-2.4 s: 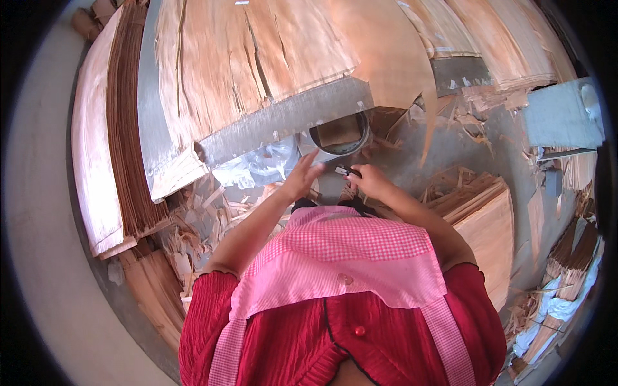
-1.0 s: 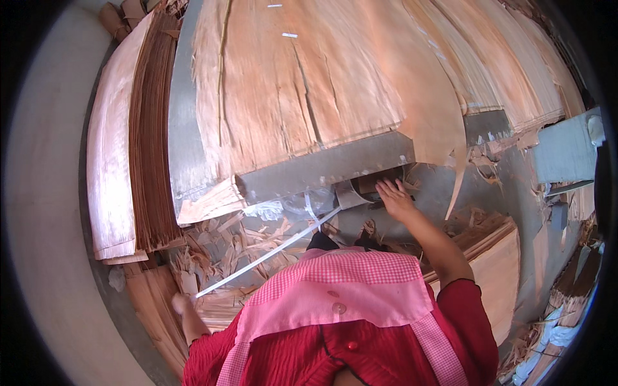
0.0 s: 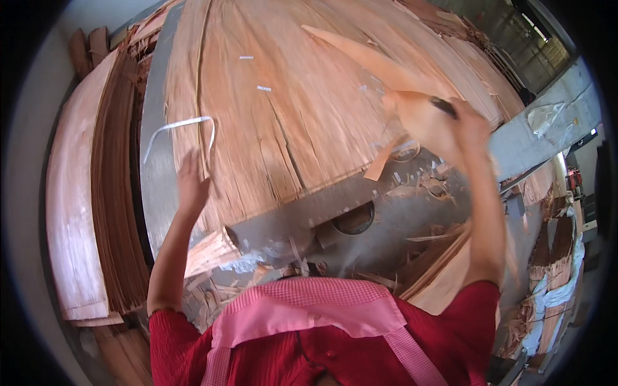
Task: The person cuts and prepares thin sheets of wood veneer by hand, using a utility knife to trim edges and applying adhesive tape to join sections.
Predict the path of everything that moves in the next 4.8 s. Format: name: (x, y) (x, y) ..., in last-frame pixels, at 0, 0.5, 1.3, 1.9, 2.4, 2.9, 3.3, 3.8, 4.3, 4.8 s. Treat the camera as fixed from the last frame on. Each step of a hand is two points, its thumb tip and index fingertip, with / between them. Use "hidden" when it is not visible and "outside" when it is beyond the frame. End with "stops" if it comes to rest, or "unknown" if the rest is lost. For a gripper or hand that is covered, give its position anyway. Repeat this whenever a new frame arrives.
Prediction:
black utility knife: (444, 106) (407, 125) (359, 150) (356, 116) (319, 143) (328, 140) (319, 129) (335, 148) (343, 162) hidden
smooth wood veneer sheet: (415, 101) (486, 169) (282, 164) (269, 147) (288, 139) (301, 142) (299, 139) (288, 140) (307, 157) (291, 166)
left hand: (208, 178)/(198, 149) (409, 128)/(408, 117) (249, 120)/(259, 121) (243, 107)/(249, 108) (262, 118)/(247, 114) (288, 135)/(287, 131) (282, 122)/(276, 122) (282, 134)/(277, 132) (278, 126)/(281, 133) (242, 164)/(243, 150)

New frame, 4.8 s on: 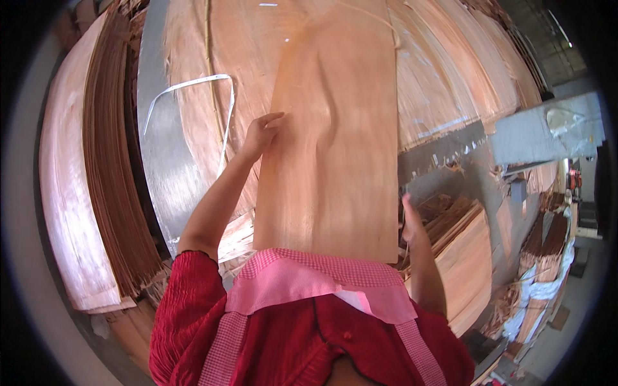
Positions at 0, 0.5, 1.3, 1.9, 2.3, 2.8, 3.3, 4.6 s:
black utility knife: hidden hidden (416, 161) (417, 120) (416, 97) (400, 95) (405, 100) (341, 117)
smooth wood veneer sheet: (333, 135) (426, 97) (346, 113) (393, 51) (341, 107) (329, 110) (329, 100) (333, 95)
left hand: (277, 129)/(279, 112) outside (285, 97)/(289, 67) outside (277, 90)/(271, 71) (274, 90)/(268, 77) (271, 81)/(274, 86) (293, 81)/(282, 61)
right hand: (404, 196)/(391, 201) (423, 150)/(416, 149) (401, 157)/(403, 158) (419, 82)/(418, 86) (402, 102)/(405, 101) (392, 101)/(402, 97) (398, 101)/(407, 100) (338, 95)/(335, 101)

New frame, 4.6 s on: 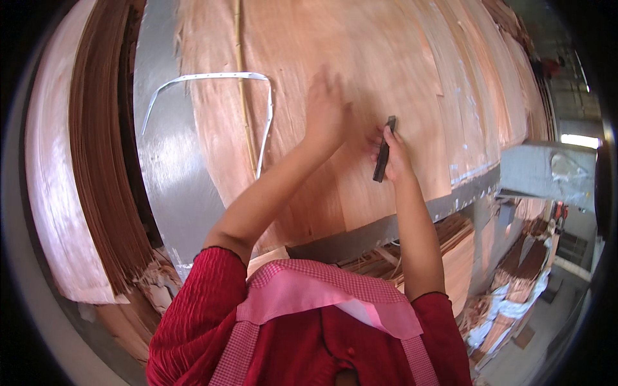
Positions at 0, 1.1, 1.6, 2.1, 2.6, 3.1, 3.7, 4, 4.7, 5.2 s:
black utility knife: (384, 150) (339, 64) (336, 129) (349, 239) (375, 81) (401, 98) (391, 143) (385, 167) (380, 165) (380, 165)
smooth wood veneer sheet: (381, 101) (381, 101) (381, 101) (381, 101) (381, 101) (381, 101) (381, 101) (381, 101) (427, 69) (310, 43)
left hand: (346, 103)/(338, 76) (350, 54)/(354, 43) (361, 85)/(360, 72) (366, 91)/(361, 73) (352, 75)/(347, 33) (351, 73)/(356, 57) (352, 79)/(364, 73) (353, 78)/(353, 74) (352, 82)/(355, 75) (229, 16)/outside
right hand: (388, 126)/(379, 127) (340, 75)/(346, 74) (337, 149)/(345, 131) (347, 258)/(351, 236) (384, 98)/(379, 79) (403, 107)/(399, 92) (417, 255)/(424, 242) (386, 181)/(392, 163) (469, 67)/(462, 63) (342, 77)/(337, 70)

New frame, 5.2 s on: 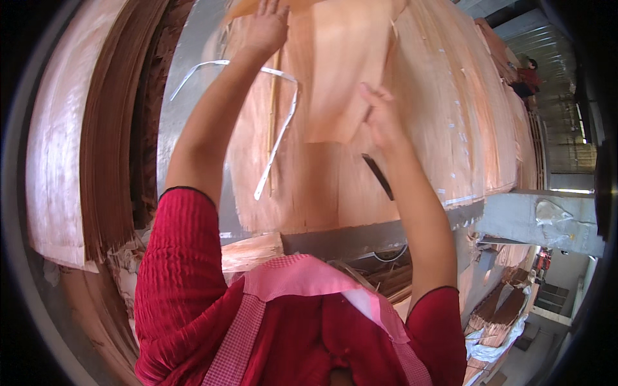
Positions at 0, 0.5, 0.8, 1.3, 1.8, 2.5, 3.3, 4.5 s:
long white tape strip: (270, 70) (270, 70) (277, 180) (435, 212) (421, 176) (410, 130) (371, 102) (393, 142)
smooth wood veneer sheet: (338, 63) (299, 64) stops
left hand: (284, 23)/(286, 5) (267, 194)/(261, 187) (293, 251)/(297, 237) (406, 245)/(410, 239) (435, 189)/(442, 181) (368, 100)/(362, 93) (367, 91)/(360, 79) (389, 143)/(387, 132)
right hand: (363, 88)/(359, 83) (278, 165)/(262, 141) (321, 237)/(316, 231) (493, 233)/(490, 224) (443, 185)/(432, 180) (392, 85)/(391, 89) (366, 87)/(369, 90) (414, 147)/(412, 152)

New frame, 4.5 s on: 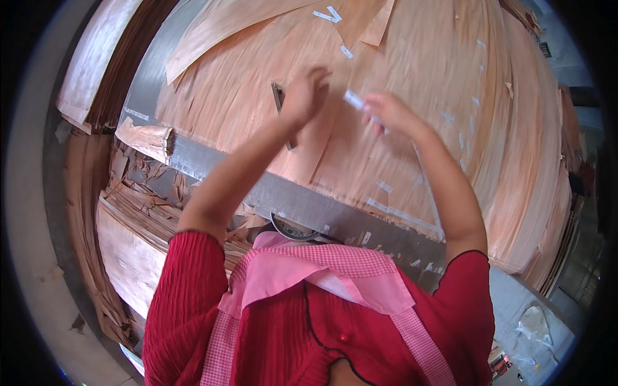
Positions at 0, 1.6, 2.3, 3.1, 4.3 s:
long white tape strip: (372, 114) (281, 114) (353, 138) (265, 148) (263, 148)
left hand: (329, 89)/(332, 76) (248, 112)/(244, 89) (274, 71)/(277, 56) (237, 102)/(219, 76) (299, 148)/(299, 108)
right hand: (365, 107)/(362, 113) (254, 93)/(258, 99) (310, 57)/(311, 62) (315, 165)/(318, 173) (336, 256)/(335, 257)

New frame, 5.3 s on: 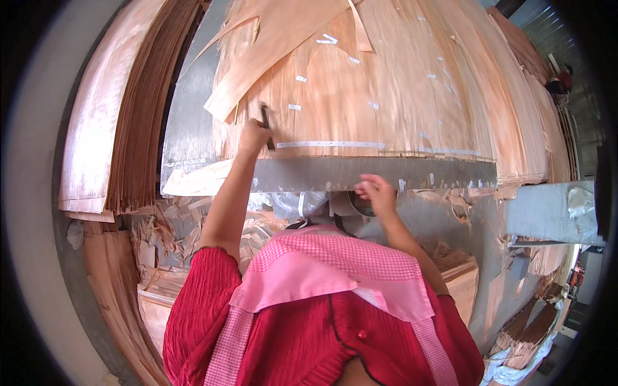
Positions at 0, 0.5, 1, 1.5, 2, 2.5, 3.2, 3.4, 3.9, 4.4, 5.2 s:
black utility knife: (267, 125) (363, 192) (329, 150) (371, 199) (403, 243) (425, 213) (412, 205) (409, 205) (414, 198) (408, 241) (209, 225)
smooth wood veneer sheet: (275, 34) (275, 34) (275, 34) (275, 34) (284, 27) (281, 31) (284, 34) (286, 34) (281, 19) (275, 5) (128, 127)
small tapered veneer piece: hidden hidden (316, 144) (369, 231) hidden hidden hidden hidden hidden hidden hidden
short white tape piece: (402, 185) (402, 185) (402, 185) (402, 185) (402, 185) (402, 185) (402, 185) (402, 185) (401, 192) (398, 226) (190, 203)
left hand: (271, 132)/(262, 129) (237, 149)/(214, 145) (226, 113)/(230, 111) (225, 169)/(231, 170) (302, 81)/(303, 79) (298, 84)/(296, 83) (303, 82)/(299, 80) (302, 82)/(298, 79) (289, 82)/(281, 65) (263, 49)/(263, 49) (127, 155)/(132, 145)
right hand: (365, 181)/(361, 177) (353, 182)/(355, 173) (330, 154)/(348, 150) (399, 278)/(402, 274) (403, 245)/(413, 238) (422, 207)/(422, 208) (412, 194)/(411, 199) (405, 195)/(405, 200) (405, 202)/(405, 205) (403, 243)/(406, 244) (225, 210)/(226, 206)

